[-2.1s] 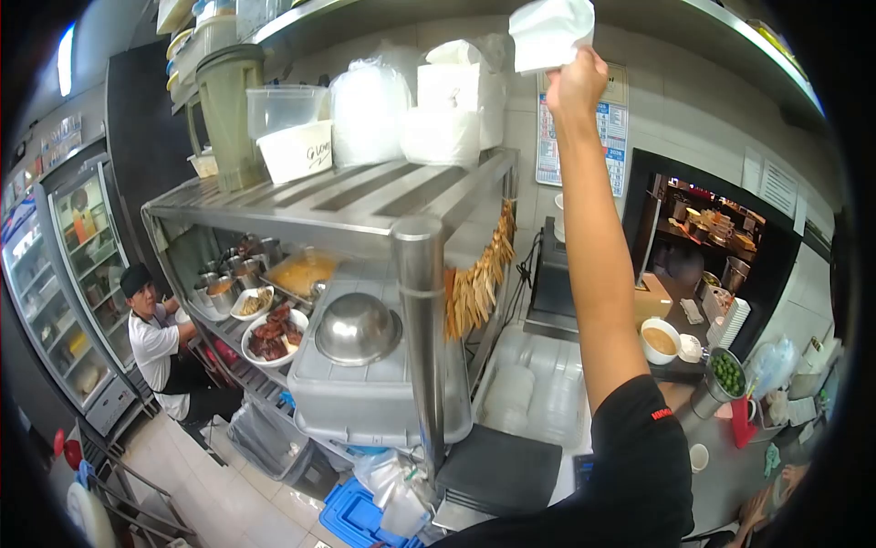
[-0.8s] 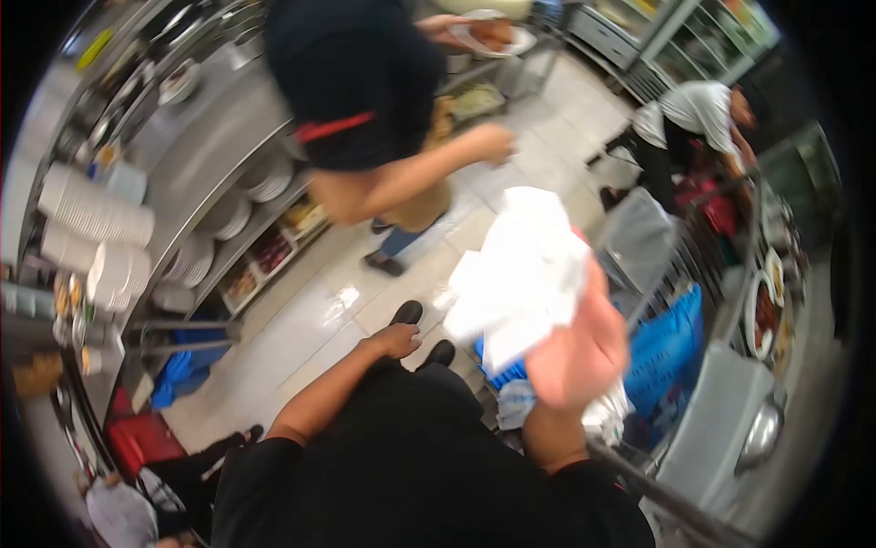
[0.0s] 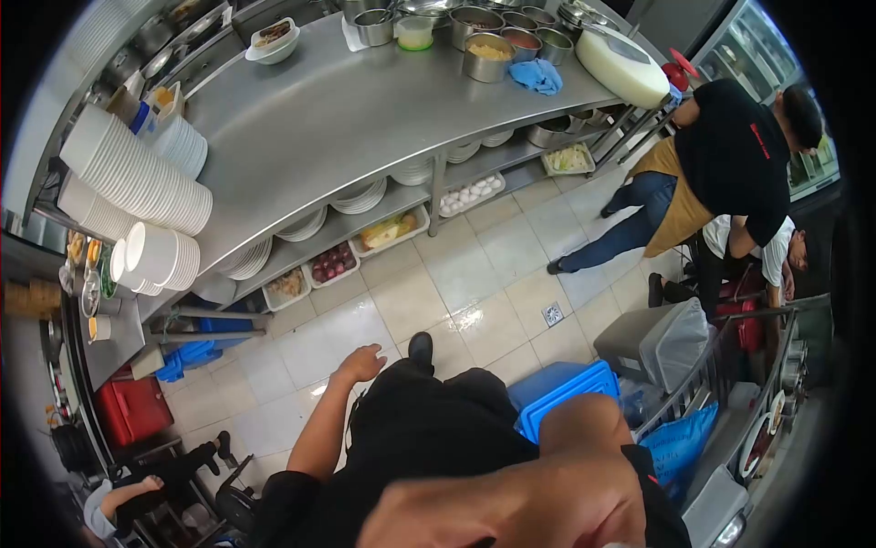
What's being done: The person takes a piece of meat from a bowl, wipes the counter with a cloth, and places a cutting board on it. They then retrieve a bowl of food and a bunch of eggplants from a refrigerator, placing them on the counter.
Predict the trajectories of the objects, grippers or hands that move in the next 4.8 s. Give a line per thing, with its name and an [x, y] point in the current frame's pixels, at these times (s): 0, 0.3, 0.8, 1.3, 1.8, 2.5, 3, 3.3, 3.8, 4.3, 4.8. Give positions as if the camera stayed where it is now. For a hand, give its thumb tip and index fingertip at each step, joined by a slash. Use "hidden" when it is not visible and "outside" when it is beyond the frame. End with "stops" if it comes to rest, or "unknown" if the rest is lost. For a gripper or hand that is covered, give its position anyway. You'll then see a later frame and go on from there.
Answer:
white paper tissue: hidden hidden hidden hidden hidden [773, 382] [786, 281] [779, 293] [711, 239] [685, 244] hidden
left hand: [386, 359]/[379, 349] [376, 346]/[369, 336] [418, 350]/[410, 337] [443, 382]/[434, 367] [463, 387]/[454, 372] [531, 317]/[525, 305] [599, 250]/[588, 241] [613, 273]/[601, 265] [698, 230]/[699, 251] [682, 243]/[682, 246] [660, 275]/[647, 267]
right hand: outside [664, 500]/[564, 545] [737, 462]/[730, 452] [757, 461]/[754, 457] [766, 477]/[762, 479] [788, 407]/[781, 396] [784, 302]/[781, 299] [790, 289]/[787, 292] [723, 243]/[726, 237] [694, 247]/[691, 238] [686, 320]/[684, 323]

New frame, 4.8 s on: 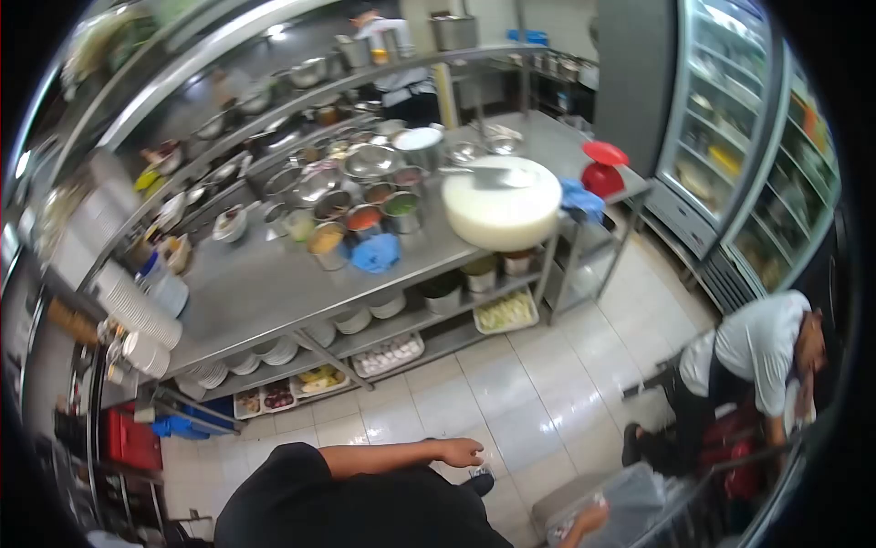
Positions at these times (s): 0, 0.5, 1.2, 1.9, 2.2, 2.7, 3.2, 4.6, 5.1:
piece of dark red roast meat: hidden hidden hidden [174, 148] [174, 148] [174, 148] [177, 147] [180, 131] [194, 181]
left hand: [481, 463]/[480, 450] [462, 460]/[463, 453] [404, 372]/[416, 375] [307, 354]/[317, 352] [278, 319]/[274, 305] [254, 302]/[257, 294] [235, 311]/[240, 305] [225, 293]/[228, 287] [192, 237]/[203, 226]
right hand: [597, 501]/[598, 503] [594, 490]/[601, 490] [445, 323]/[451, 308] [225, 192]/[224, 188] [187, 152]/[188, 151] [152, 141]/[156, 138] [165, 147]/[172, 136] [166, 129]/[173, 129] [181, 174]/[185, 170]

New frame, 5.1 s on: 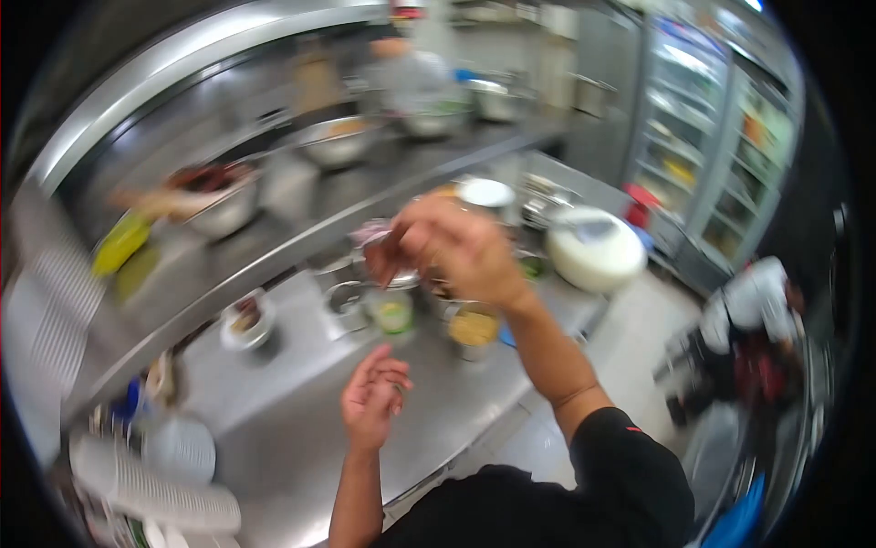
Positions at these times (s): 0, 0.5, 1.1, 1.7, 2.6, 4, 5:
piece of dark red roast meat: [385, 258] [598, 461] [628, 525] [617, 547] [539, 462] [500, 348] [364, 242]
left hand: [380, 384]/[386, 353] [596, 468]/[603, 461] [630, 535]/[635, 531] [638, 544]/outside [541, 462]/[544, 453] [360, 352]/[343, 335] [198, 176]/[184, 169]
right hand: [414, 237]/[404, 227] [609, 479]/[612, 471] [635, 543]/[637, 539] outside [549, 460]/[546, 453] [499, 356]/[494, 334] [374, 246]/[366, 212]

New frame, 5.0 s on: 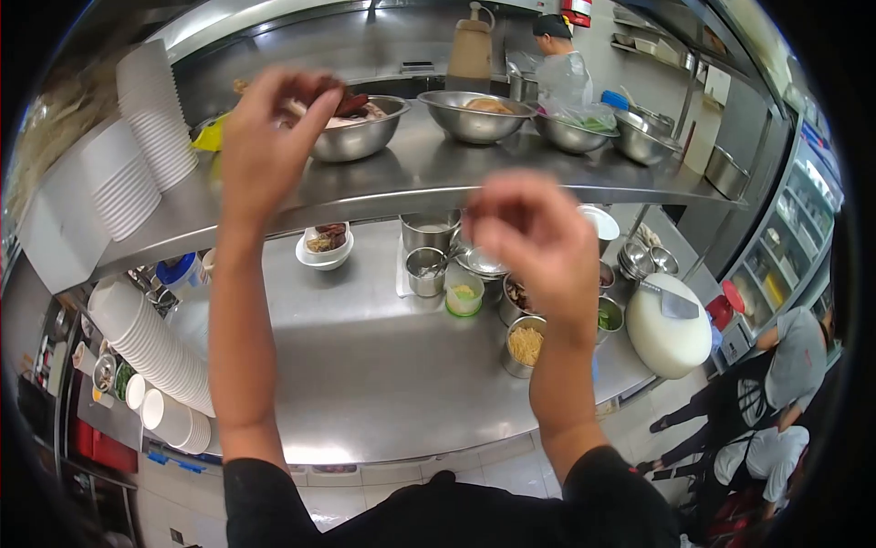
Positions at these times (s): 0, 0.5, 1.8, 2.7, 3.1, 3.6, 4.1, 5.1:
piece of dark red roast meat: [471, 223] [585, 408] hidden hidden hidden hidden hidden hidden
blue cleaning cloth: [581, 364] [581, 364] [607, 381] [439, 482] [448, 479] [485, 501] [424, 423] [422, 407]
left hand: [330, 96]/[318, 85] [368, 73]/[364, 51] [603, 392]/[601, 391] [388, 499]/[391, 482] [429, 514]/[419, 474] [448, 506]/[446, 495] [363, 379]/[367, 361] [350, 481]/[353, 479]
right hand: [481, 234]/[486, 197] [587, 416]/[583, 403] [633, 391]/[626, 385] [489, 472]/[498, 464] [467, 494]/[458, 480] [531, 474]/[529, 462] [469, 363]/[468, 350] [499, 457]/[504, 466]

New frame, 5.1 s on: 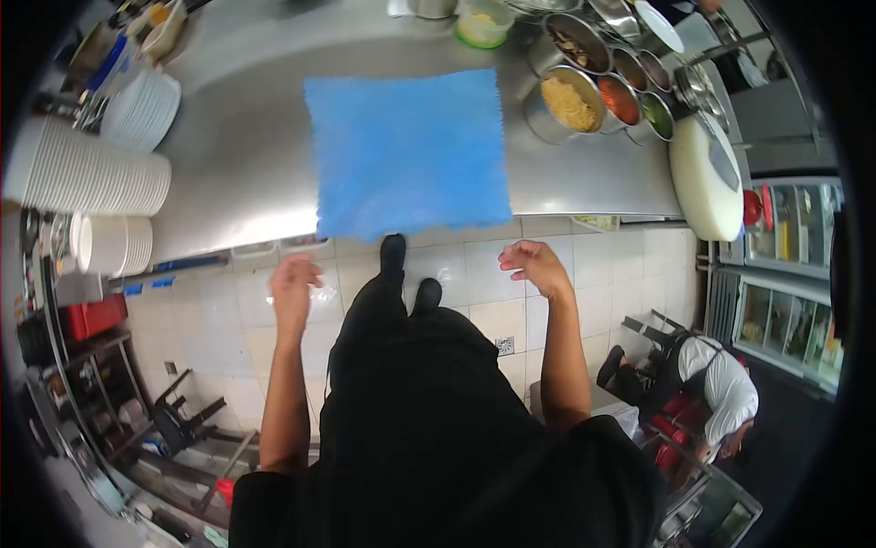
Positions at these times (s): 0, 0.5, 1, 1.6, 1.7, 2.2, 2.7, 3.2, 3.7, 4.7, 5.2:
white rectangular cutting board: hidden hidden hidden hidden hidden hidden hidden [102, 290] [102, 290] [96, 284] [99, 312]
left hand: [303, 261]/[309, 258] [328, 244]/[328, 244] [293, 202]/[312, 193] [317, 86]/[323, 73] [317, 92]/[323, 80] [302, 120]/[303, 112] [375, 163]/[343, 119] [280, 354]/[234, 347] [223, 422]/[233, 424] [141, 345]/[146, 342] [113, 317]/[118, 312]
right hand: [504, 243]/[507, 256] [497, 231]/[494, 225] [538, 182]/[513, 186] [484, 71]/[472, 67] [485, 74]/[476, 72] [496, 103]/[496, 97] [447, 134]/[470, 102] [393, 203]/[393, 199] [266, 345]/[264, 341] [118, 276]/[121, 277] [126, 312]/[133, 312]

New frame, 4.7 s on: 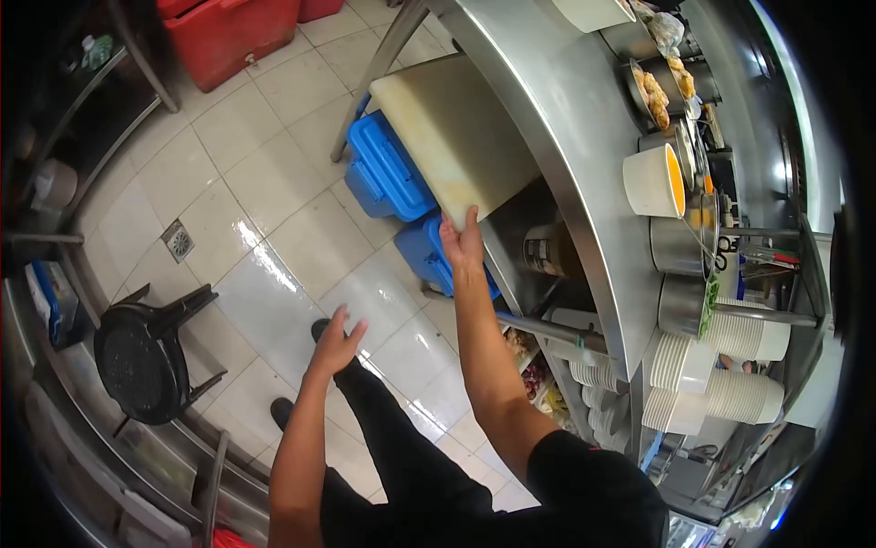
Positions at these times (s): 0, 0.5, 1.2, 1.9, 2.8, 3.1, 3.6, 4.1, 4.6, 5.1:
white rectangular cutting board: [458, 134] [429, 188] [378, 464] outside outside outside [651, 531] [666, 501] [688, 479] [678, 474]
left hand: [364, 324]/[342, 307] [397, 221]/[397, 219] [280, 470]/[276, 437] outside outside outside [644, 539]/[652, 532] [666, 504]/[666, 497] [673, 462]/[675, 456] [662, 470]/[662, 466]
right hand: [476, 205]/[460, 201] [453, 287]/[433, 282] [444, 434]/[425, 408] [558, 546]/[558, 536] [599, 532]/[591, 522] [581, 547]/[583, 533] [634, 527]/[631, 514] [677, 472]/[676, 464] [702, 470]/[703, 460] [658, 484]/[652, 478]

